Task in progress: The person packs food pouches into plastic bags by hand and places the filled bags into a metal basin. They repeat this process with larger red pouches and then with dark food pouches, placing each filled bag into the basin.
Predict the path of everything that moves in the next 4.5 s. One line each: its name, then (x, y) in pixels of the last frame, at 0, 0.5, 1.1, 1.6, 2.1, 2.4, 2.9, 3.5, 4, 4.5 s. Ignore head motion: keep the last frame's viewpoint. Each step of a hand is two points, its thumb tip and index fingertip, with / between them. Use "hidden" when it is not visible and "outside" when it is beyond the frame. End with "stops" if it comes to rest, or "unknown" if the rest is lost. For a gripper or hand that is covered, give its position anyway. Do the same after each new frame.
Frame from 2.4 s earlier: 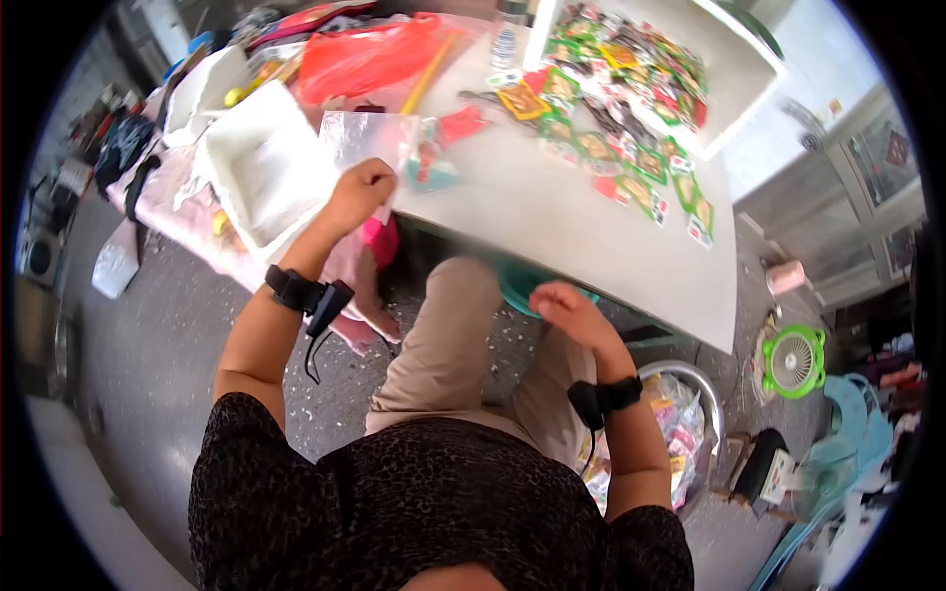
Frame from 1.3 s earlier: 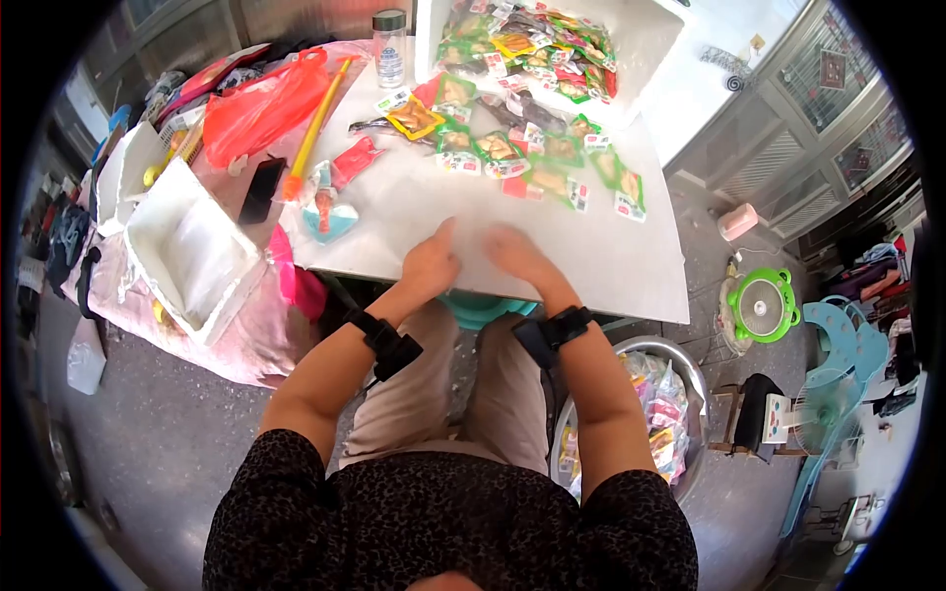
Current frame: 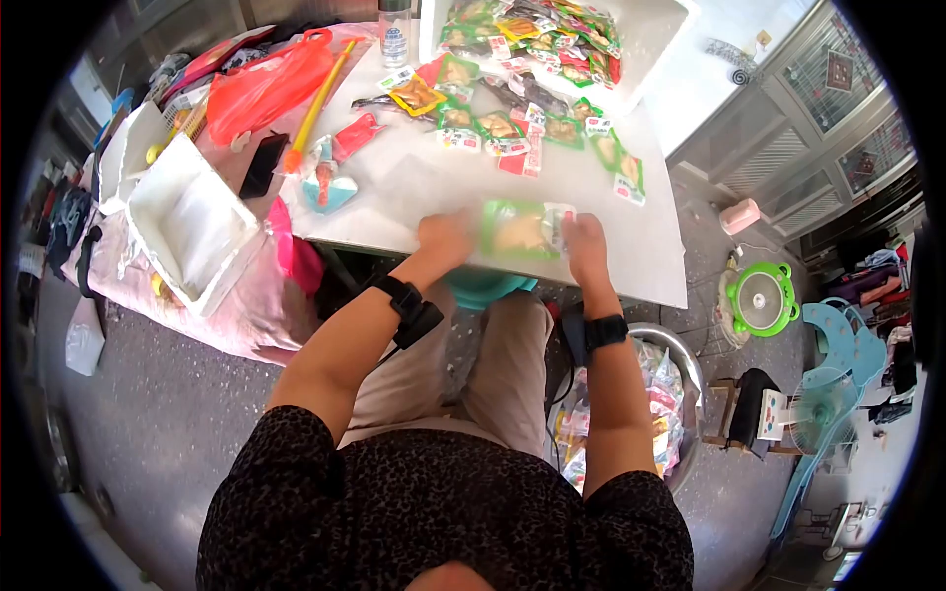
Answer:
clear plastic bag: (440, 199) (449, 203) (467, 212) (462, 191) (462, 188) (458, 190) (463, 201) (463, 211) (461, 204) (463, 200)
green food pouch with pale contents: (525, 229) (530, 235) (476, 209) (469, 191) (468, 187) (462, 187) (466, 195) (460, 198) (470, 189) (473, 189)
green food pouch with pale contents: (628, 177) (628, 177) (628, 177) (628, 177) (628, 173) (611, 199) (543, 241) (499, 233) (449, 215) (452, 212)
left hand: (472, 230)/(463, 229) (492, 236)/(486, 230) (503, 242)/(508, 233) (488, 237)/(490, 230) (490, 235)/(487, 233) (492, 232)/(489, 230) (505, 230)/(501, 226) (508, 246)/(503, 246) (511, 254)/(515, 227) (500, 267)/(503, 230)
right hand: (563, 225)/(566, 225) (566, 229)/(563, 232) (522, 226)/(521, 233) (580, 200)/(586, 195) (619, 194)/(627, 194) (629, 213)/(630, 212) (567, 255)/(570, 250) (532, 242)/(530, 240) (533, 237)/(530, 234) (602, 163)/(618, 158)

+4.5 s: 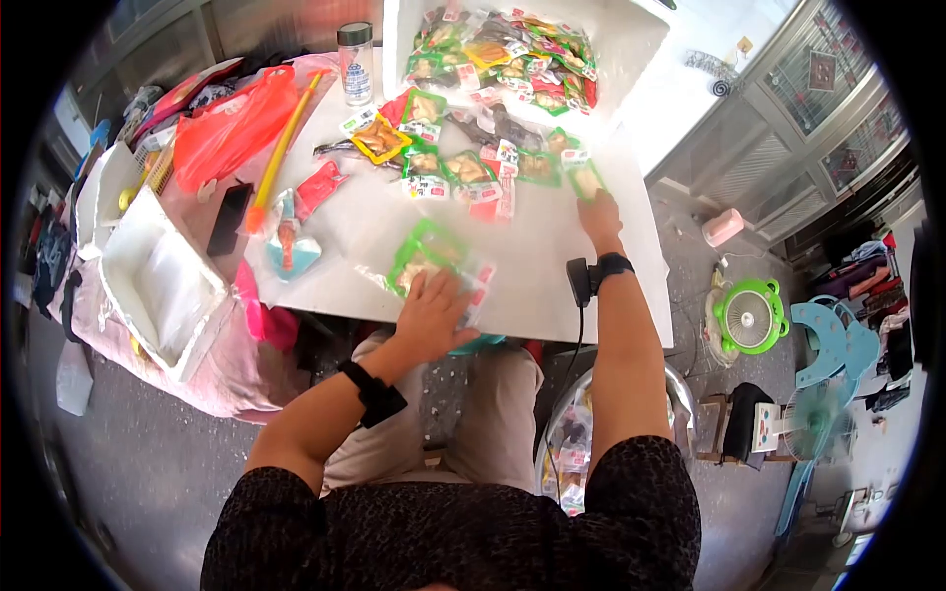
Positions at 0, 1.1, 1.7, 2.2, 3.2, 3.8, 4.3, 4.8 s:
clear plastic bag: (430, 263) (425, 275) (428, 282) (439, 279) (437, 282) (431, 270) (446, 283) (504, 334)
green food pouch with pale contents: (420, 275) (412, 295) (414, 307) (412, 302) (411, 312) (411, 294) (421, 308) (495, 366)
green food pouch with pale contents: (582, 174) (543, 306) (517, 325) (500, 308) (465, 288) (441, 267) (454, 282) (517, 339)
left hand: (473, 333)/(474, 293) (472, 333)/(474, 305) (480, 310)/(467, 308) (469, 323)/(467, 316) (478, 329)/(485, 318) (465, 327)/(474, 312) (458, 348)/(470, 333) (437, 252)/(441, 242)
right hand: (579, 202)/(596, 195) (548, 345)/(555, 322) (547, 325)/(541, 312) (515, 309)/(512, 307) (502, 300)/(501, 299) (493, 292)/(495, 281) (516, 283)/(511, 269) (546, 263)/(547, 248)

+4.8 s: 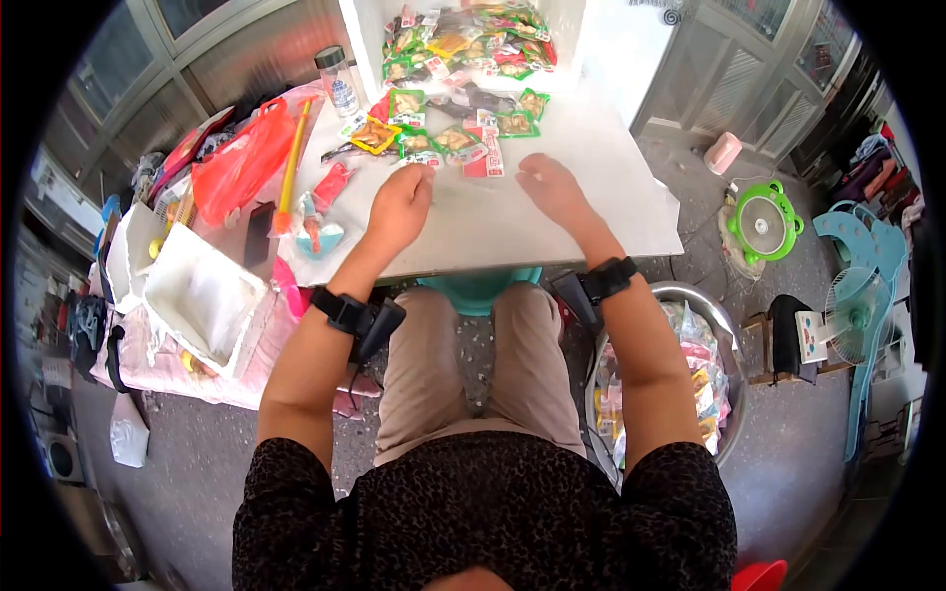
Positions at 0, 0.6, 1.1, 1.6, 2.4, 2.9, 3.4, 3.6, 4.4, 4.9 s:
clear plastic bag: (502, 243) (588, 283) (698, 395) hidden hidden hidden hidden hidden hidden hidden
green food pouch with pale contents: (486, 255) (583, 289) hidden hidden hidden hidden hidden hidden hidden hidden
green food pouch with pale contents: (507, 237) (594, 277) hidden hidden hidden hidden hidden hidden hidden hidden
clear plastic bag: hidden hidden hidden hidden hidden hidden (208, 301) (215, 283) (415, 229) (426, 221)
left hand: (427, 183)/(428, 175) (453, 248)/(459, 239) (411, 319)/(416, 307) (413, 318)/(416, 307) (307, 326)/(302, 312) (227, 323)/(225, 314) (209, 309)/(209, 312) (201, 277)/(204, 277) (431, 234)/(423, 229) (409, 224)/(409, 226)
right hand: (521, 177)/(521, 167) (624, 261)/(628, 259) (719, 400)/(719, 403) (735, 436)/(733, 440) (588, 306)/(588, 297) (532, 311)/(530, 300) (528, 309)/(526, 299) (529, 306)/(526, 298) (436, 219)/(433, 225) (444, 210)/(451, 210)

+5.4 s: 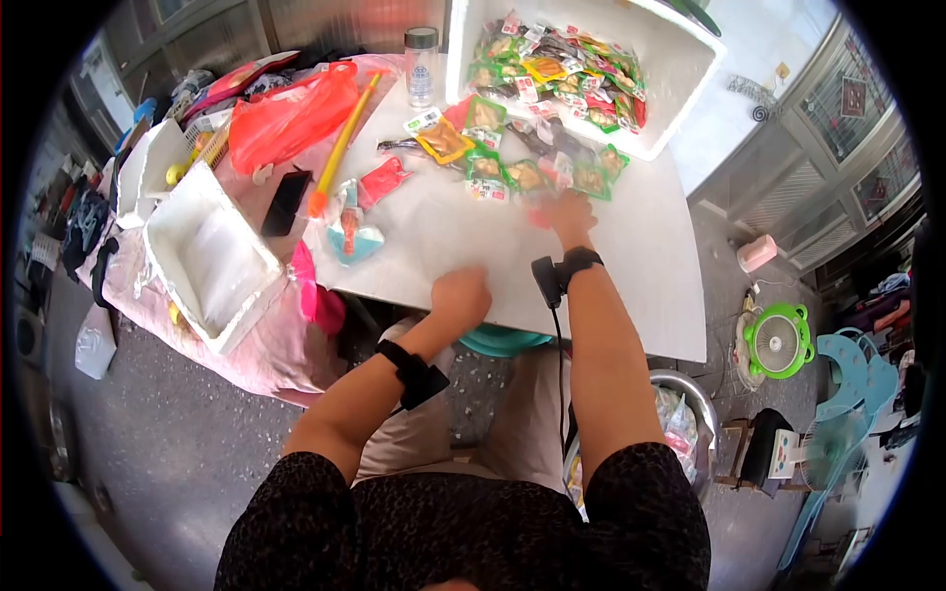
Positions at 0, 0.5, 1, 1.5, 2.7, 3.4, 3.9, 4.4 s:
clear plastic bag: (458, 242) (465, 251) (471, 258) (484, 255) (469, 238) (477, 244) (477, 248) (480, 259)
small green food pouch: (529, 180) (550, 200) (551, 287) (532, 276) (478, 238) (484, 248) stops
small green food pouch: (485, 176) (485, 176) (485, 176) (485, 176) (479, 166) (549, 213) (551, 281) (536, 315)
left hand: (481, 289)/(476, 285) (492, 292)/(488, 284) (512, 285)/(509, 274) (522, 297)/(531, 276) (503, 299)/(503, 291) (505, 302)/(503, 295) (503, 295)/(506, 267) (503, 313)/(514, 297)
right hand: (550, 202)/(566, 199) (575, 199)/(575, 202) (580, 282)/(582, 279) (549, 275)/(549, 267) (471, 191)/(483, 166) (569, 214)/(560, 204) (567, 293)/(561, 285) (563, 323)/(568, 307)

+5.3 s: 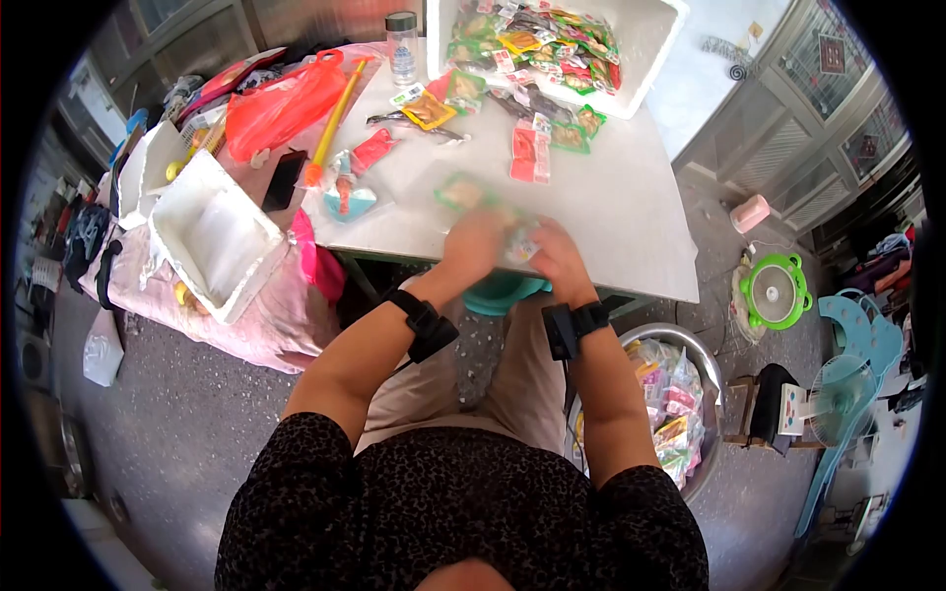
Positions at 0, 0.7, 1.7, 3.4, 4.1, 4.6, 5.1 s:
clear plastic bag: (469, 204) (456, 210) (459, 221) hidden hidden hidden hidden
small green food pouch: (513, 236) (441, 215) (446, 224) hidden hidden hidden hidden
clear plastic bag: hidden hidden hidden hidden (214, 240) (265, 198) (432, 224)
left hand: (498, 231)/(501, 219) (490, 245)/(494, 234) (479, 267)/(487, 253) (314, 260)/(309, 244) (224, 257)/(224, 261) (275, 221)/(278, 225) (421, 216)/(422, 220)
right hand: (528, 233)/(521, 216) (486, 222)/(479, 217) (489, 244)/(480, 234) (688, 365)/(685, 364) (602, 290)/(600, 286) (527, 242)/(528, 238) (451, 212)/(447, 218)

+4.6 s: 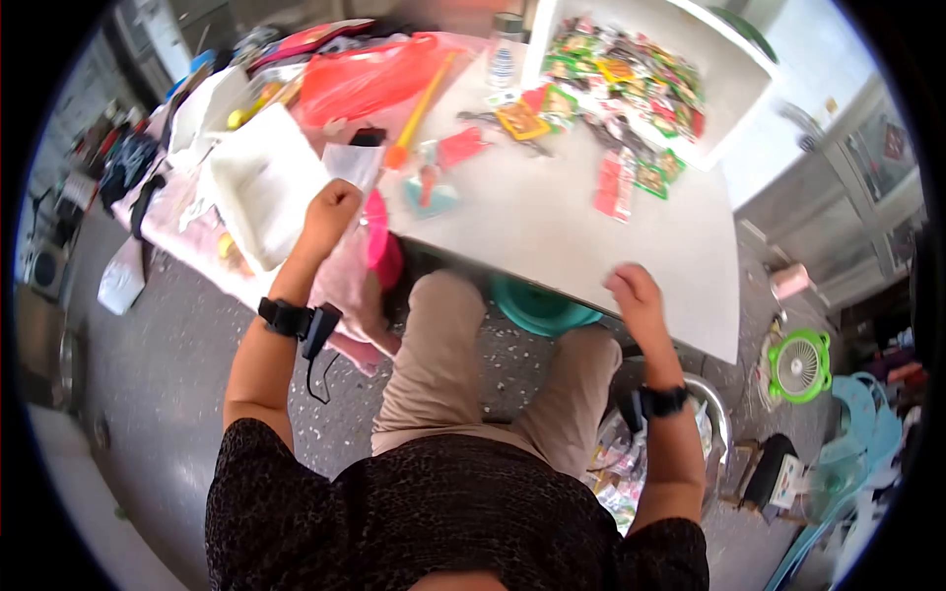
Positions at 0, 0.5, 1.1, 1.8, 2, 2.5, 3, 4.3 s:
clear plastic bag: (350, 171) (517, 239) (529, 210) (536, 222) (551, 220) (574, 233) (572, 221) (588, 221)
red food pouch with white label: (615, 185) (615, 185) (616, 174) (630, 252) (613, 277) (589, 259) (577, 223) (586, 215)
red food pouch: (460, 146) (460, 146) (460, 146) (460, 146) (460, 146) (460, 146) (460, 146) (619, 258)
left hand: (357, 199)/(359, 203) (508, 228)/(507, 232) (530, 252)/(535, 240) (568, 245)/(563, 242) (578, 249)/(574, 249) (605, 274)/(617, 262) (597, 266)/(604, 257) (616, 279)/(629, 271)
right hand: (612, 281)/(613, 277) (539, 231)/(533, 236) (597, 206)/(610, 191) (649, 272)/(644, 260) (635, 287)/(626, 275) (611, 274)/(604, 272) (610, 263)/(610, 257) (653, 276)/(645, 266)

